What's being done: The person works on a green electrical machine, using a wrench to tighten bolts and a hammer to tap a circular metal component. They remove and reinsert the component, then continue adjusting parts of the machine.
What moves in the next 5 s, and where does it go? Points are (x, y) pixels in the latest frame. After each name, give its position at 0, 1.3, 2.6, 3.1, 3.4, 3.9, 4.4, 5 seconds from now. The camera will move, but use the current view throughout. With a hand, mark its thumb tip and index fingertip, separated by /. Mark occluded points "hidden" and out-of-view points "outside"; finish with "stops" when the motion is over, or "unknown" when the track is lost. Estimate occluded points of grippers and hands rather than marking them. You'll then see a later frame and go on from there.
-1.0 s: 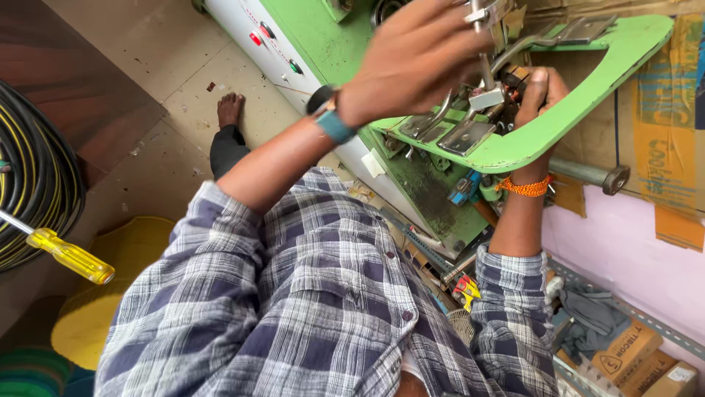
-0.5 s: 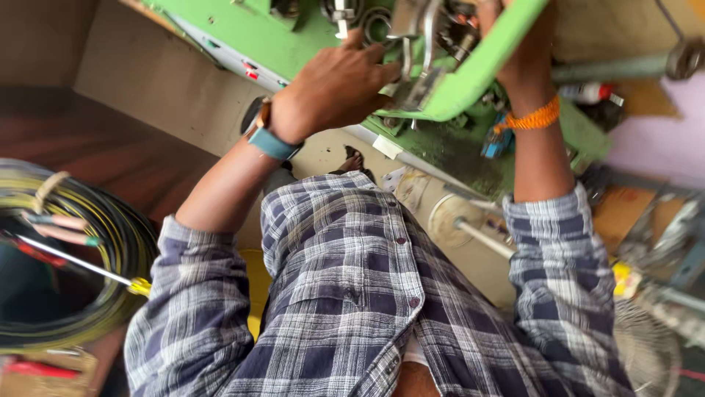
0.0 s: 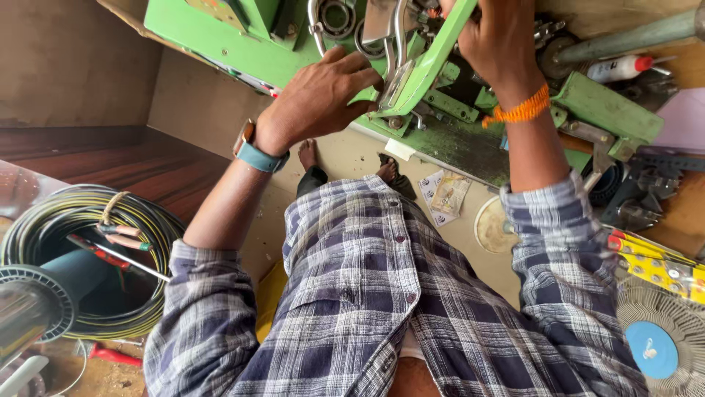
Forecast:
circular metal stator with copper coils: hidden (459, 41) (481, 45) (485, 35) (492, 37) (491, 35) (487, 30) (480, 35)
bent chrome winding arm: (315, 29) (342, 46) stops
thin copper wire: hidden hidden (317, 128) (314, 126) (309, 127) (305, 127) (299, 125) (305, 126)
left hand: (375, 110)/(376, 84) (366, 140)/(361, 139) (441, 87)/(438, 101) (427, 97)/(430, 94) (408, 117)/(413, 108) (401, 113)/(406, 100) (391, 117)/(400, 107) (370, 136)/(387, 130)

